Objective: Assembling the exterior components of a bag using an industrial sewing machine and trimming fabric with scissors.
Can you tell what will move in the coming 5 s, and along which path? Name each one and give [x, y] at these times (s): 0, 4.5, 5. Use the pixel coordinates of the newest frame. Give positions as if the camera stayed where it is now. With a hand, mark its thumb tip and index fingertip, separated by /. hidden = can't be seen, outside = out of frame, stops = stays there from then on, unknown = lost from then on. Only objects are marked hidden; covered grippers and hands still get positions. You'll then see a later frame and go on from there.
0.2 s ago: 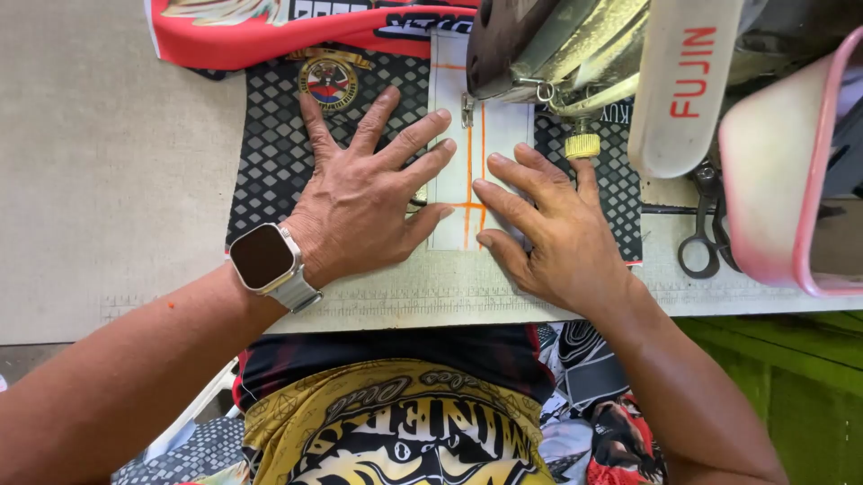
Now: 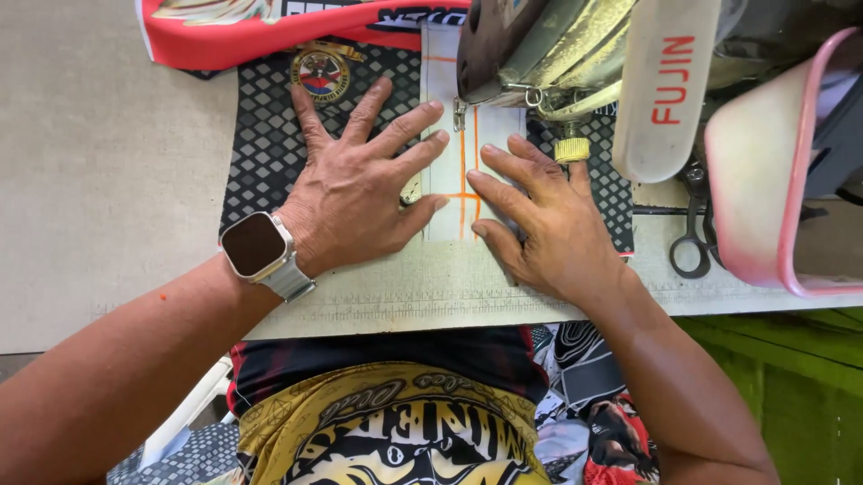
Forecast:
red and black printed fabric panel with white placket: [405, 78] [313, 26] [181, 17]
left hand: [447, 200]/[445, 140] outside outside

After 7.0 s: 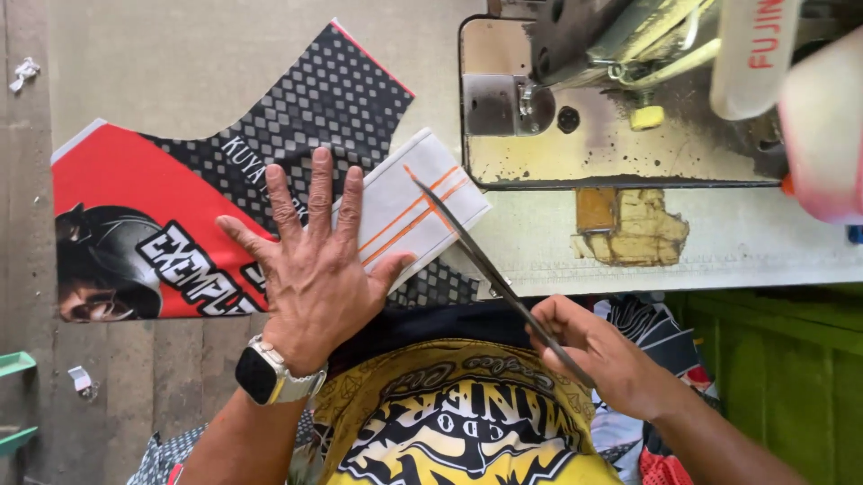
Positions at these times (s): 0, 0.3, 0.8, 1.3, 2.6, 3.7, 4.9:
red and black printed fabric panel with white placket: [243, 209] [241, 208] [253, 217] [259, 212] [254, 205] [292, 181] [279, 165]
large metal scissors: [510, 296] [501, 291] [492, 284] [500, 279] [587, 298] [575, 322] [559, 325]
left hand: [416, 257]/[355, 167] [415, 258]/[355, 166] [421, 278]/[370, 185] [419, 280]/[376, 187] [346, 155]/[355, 79] [343, 229]/[293, 212] [319, 223]/[327, 228]
right hand: [544, 351]/[536, 350] [534, 353]/[540, 349] [519, 345]/[521, 336] [516, 342]/[521, 335] [634, 342]/[636, 344] [648, 369]/[649, 373] [621, 376]/[618, 370]

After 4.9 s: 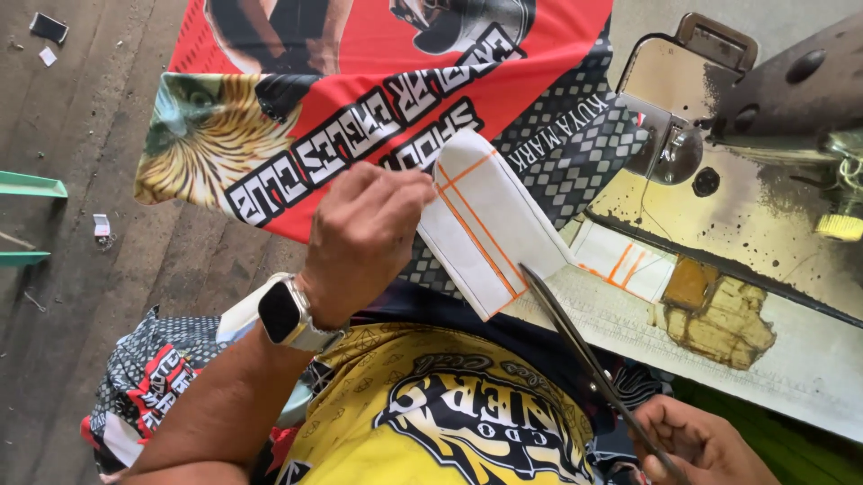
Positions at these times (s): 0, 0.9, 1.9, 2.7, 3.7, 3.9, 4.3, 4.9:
red and black printed fabric panel with white placket: [411, 115] [396, 103] [423, 36] [410, 127] [418, 144] [418, 144] [416, 143] [420, 138]
large metal scissors: [604, 381] [606, 373] hidden [606, 416] [566, 371] [562, 368] [558, 362] [557, 363]
left hand: [423, 189]/[431, 197] [402, 172]/[422, 168] [530, 177]/[582, 109] [479, 273]/[476, 232] [492, 257]/[469, 156] [490, 257]/[467, 155] stops
right hand: [637, 451]/[632, 443] [636, 440]/[631, 424] unknown

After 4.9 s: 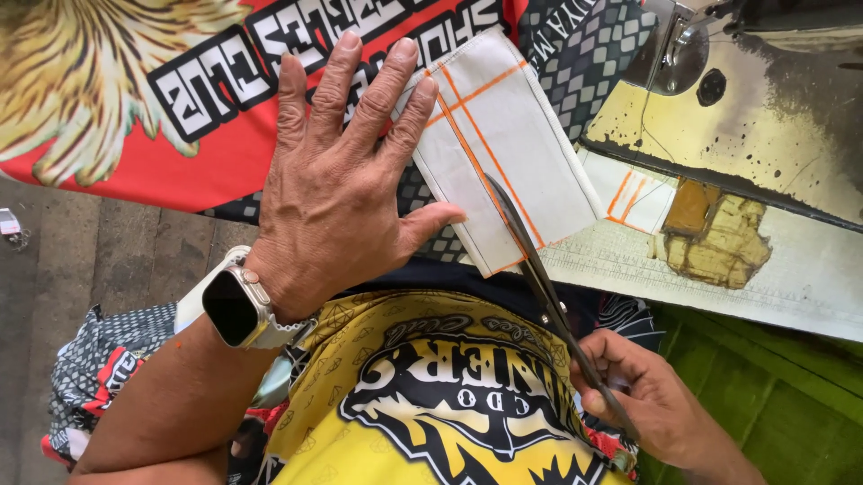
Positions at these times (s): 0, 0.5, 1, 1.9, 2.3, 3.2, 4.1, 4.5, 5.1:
red and black printed fabric panel with white placket: [371, 61] [372, 52] [368, 41] [364, 41] [362, 41] [358, 33] [367, 31] [359, 46] [308, 18]
large metal scissors: [556, 313] [555, 313] [547, 294] [539, 285] [537, 273] [524, 257] [523, 259] [536, 263] [503, 292]
left hand: [472, 214]/[432, 82] [470, 214]/[431, 82] [465, 218]/[434, 82] [468, 218]/[429, 82] [464, 228]/[435, 92] [466, 231]/[422, 86] [463, 243]/[426, 100] [370, 102]/[355, 25] [584, 76]/[593, 40]
right hand: [582, 396]/[580, 387] [584, 396]/[582, 389] [578, 382]/[573, 371] [565, 370]/[568, 367] [564, 364]/[567, 355] [553, 349]/[556, 342] [549, 353]/[550, 343] [577, 359]/[566, 343] [539, 379]/[533, 366]

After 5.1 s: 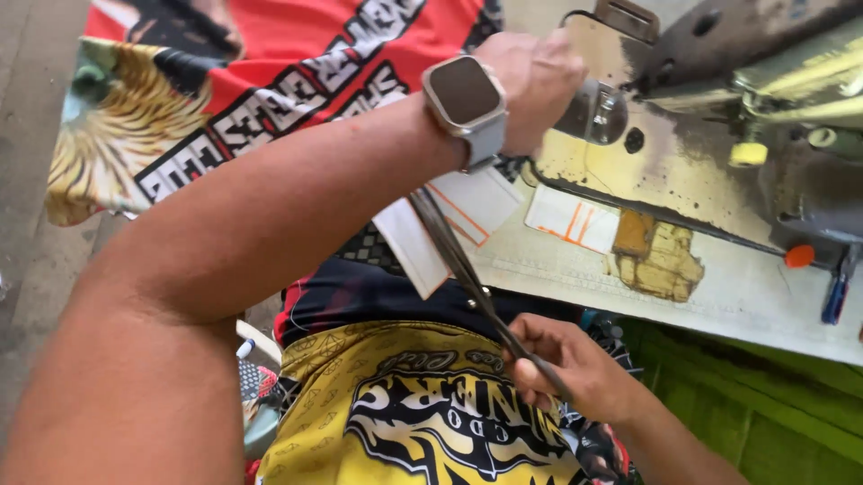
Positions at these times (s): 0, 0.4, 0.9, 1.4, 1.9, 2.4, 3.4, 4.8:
red and black printed fabric panel with white placket: [324, 88] [375, 78] [364, 99] [352, 120] [339, 132] [345, 137] [360, 149] [357, 144]
large metal scissors: [481, 299] [467, 299] [474, 314] [490, 341] [529, 358] [544, 361] [479, 287] [469, 272]
left hand: [535, 131]/[539, 105] [550, 85]/[576, 77] [558, 199]/[581, 164] [572, 267]/[599, 202] [573, 162]/[558, 111] unknown
right hand: [514, 369]/[510, 365] [494, 370]/[495, 365] [509, 386]/[502, 378] [522, 397]/[510, 397] [575, 412]/[560, 413] [597, 419]/[572, 427] [513, 360]/[502, 353] [489, 341]/[483, 332]

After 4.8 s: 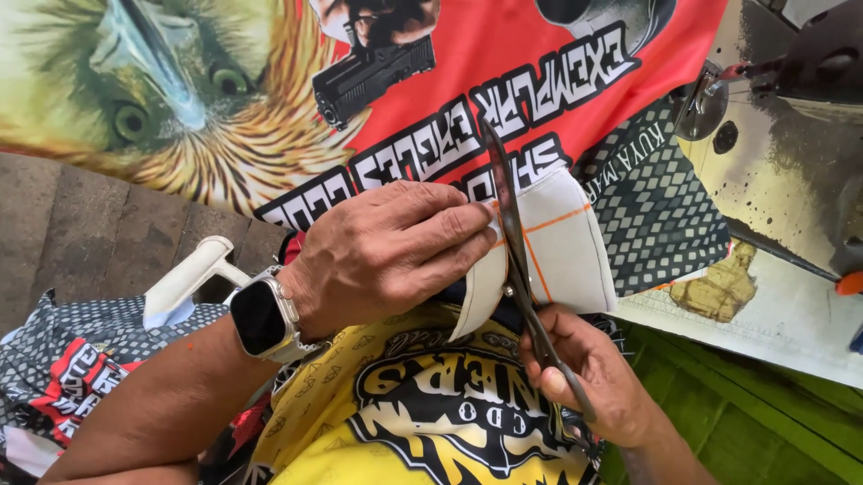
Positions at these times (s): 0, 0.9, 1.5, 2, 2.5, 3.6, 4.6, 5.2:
left hand: [471, 230]/[497, 226] [474, 248]/[489, 246] [474, 257]/[489, 250] [478, 257]/[488, 253] [474, 257]/[484, 256] [478, 264]/[482, 258] [474, 266]/[480, 261] [477, 271]/[477, 258]
right hand: [541, 375]/[525, 353] [540, 378]/[523, 355] [538, 380]/[524, 356] [540, 379]/[518, 353] [538, 380]/[520, 356] [539, 376]/[511, 351] stops

